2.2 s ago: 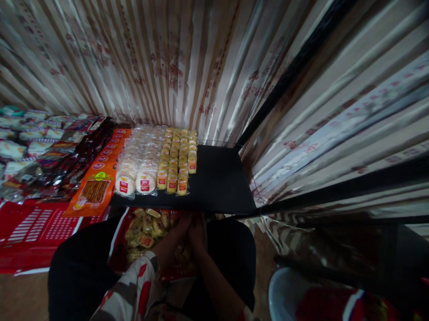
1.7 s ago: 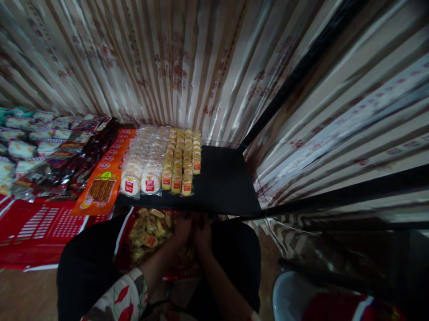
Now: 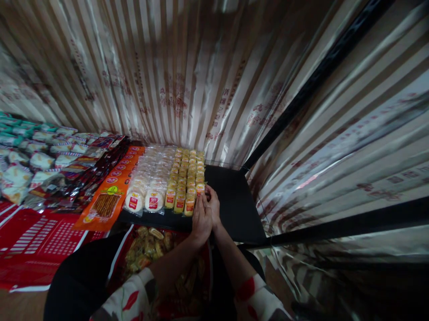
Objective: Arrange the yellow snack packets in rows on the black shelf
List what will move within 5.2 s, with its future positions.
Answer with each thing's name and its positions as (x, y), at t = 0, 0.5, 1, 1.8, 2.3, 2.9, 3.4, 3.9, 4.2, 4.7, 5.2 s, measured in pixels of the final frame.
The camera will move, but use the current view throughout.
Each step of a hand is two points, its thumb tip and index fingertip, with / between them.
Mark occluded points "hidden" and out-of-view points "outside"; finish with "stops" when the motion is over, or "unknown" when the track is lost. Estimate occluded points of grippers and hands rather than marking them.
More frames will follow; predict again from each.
yellow snack packet: hidden hidden hidden hidden hidden (179, 259) (178, 275) (183, 270) (188, 259) (206, 214) (202, 197)
left hand: (206, 206)/(202, 196) (208, 208)/(204, 197) (208, 206)/(205, 195) (198, 236)/(204, 231) (179, 274)/(182, 267) (169, 263)/(172, 258) (170, 269)/(175, 264) (180, 260)/(181, 251) (187, 248)/(186, 240) (200, 233)/(202, 220) (202, 222)/(205, 211)
right hand: (203, 194)/(205, 186) (203, 197)/(204, 187) (202, 198)/(203, 187) (207, 225)/(205, 215) (187, 276)/(180, 264) (192, 265)/(187, 252) (186, 277)/(187, 259) (186, 282)/(186, 277) (190, 272)/(188, 263) (207, 221)/(208, 218) (204, 204)/(205, 201)

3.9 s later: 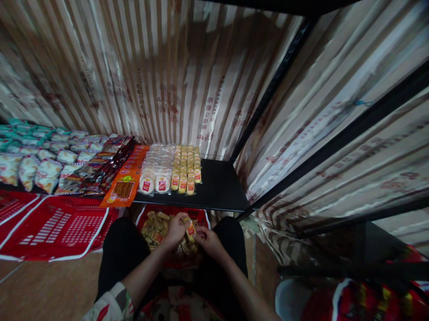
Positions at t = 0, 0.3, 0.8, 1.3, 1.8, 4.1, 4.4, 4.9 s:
yellow snack packet: (190, 229) (194, 221) (204, 189) (201, 178) stops
yellow snack packet: hidden hidden hidden hidden hidden (183, 223) (188, 223) (196, 213)
left hand: (188, 221)/(188, 216) (192, 213)/(191, 209) (201, 200)/(203, 192) (202, 194)/(204, 187) (202, 193)/(203, 186) unknown
right hand: (193, 234)/(193, 233) (196, 225)/(194, 223) (206, 193)/(206, 193) (203, 183)/(203, 182) (202, 183)/(203, 180) (188, 228)/(183, 224) (192, 222)/(187, 216) (199, 214)/(197, 209)

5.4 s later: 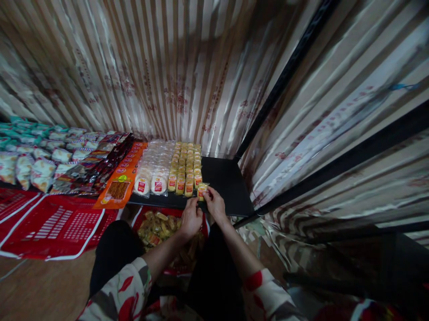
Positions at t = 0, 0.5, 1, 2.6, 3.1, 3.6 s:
right hand: (205, 192)/(205, 187) (203, 187)/(202, 183) (201, 191)/(203, 182) (176, 249)/(172, 242) (174, 250)/(173, 240) (183, 239)/(180, 232)

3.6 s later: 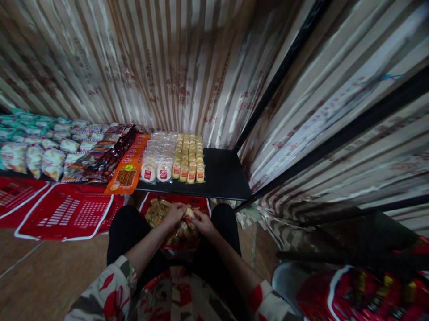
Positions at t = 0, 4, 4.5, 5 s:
yellow snack packet: (189, 214) (204, 141) stops
left hand: (184, 209)/(187, 210) (192, 213)/(194, 213) unknown
right hand: (189, 218)/(186, 213) (192, 211)/(187, 209) (175, 215)/(170, 211) (186, 207)/(185, 205)

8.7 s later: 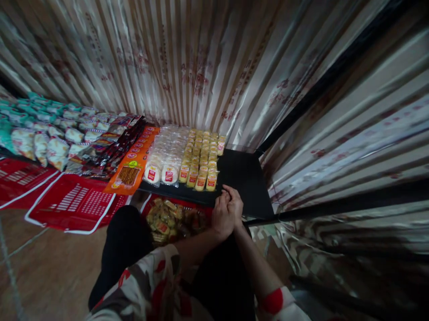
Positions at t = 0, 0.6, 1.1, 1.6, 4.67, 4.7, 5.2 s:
yellow snack packet: hidden hidden hidden (190, 218) (221, 152) stops
left hand: (233, 202)/(232, 194) (163, 227)/(162, 223) (163, 223)/(161, 220) (184, 222)/(189, 215) (234, 209)/(234, 195) (234, 209)/(234, 195) (168, 219)/(170, 213)
right hand: (226, 196)/(223, 187) (169, 228)/(164, 226) unknown

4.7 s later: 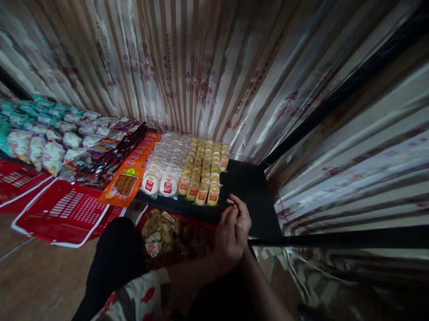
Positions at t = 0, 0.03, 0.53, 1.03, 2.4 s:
left hand: (238, 232)/(238, 215) (238, 232)/(238, 215) (165, 235)/(167, 227) (159, 232)/(165, 222) (211, 229)/(212, 216)
right hand: (230, 217)/(228, 205) (230, 217)/(228, 205) (173, 235)/(165, 226) (168, 229)/(162, 223) (219, 231)/(216, 223)

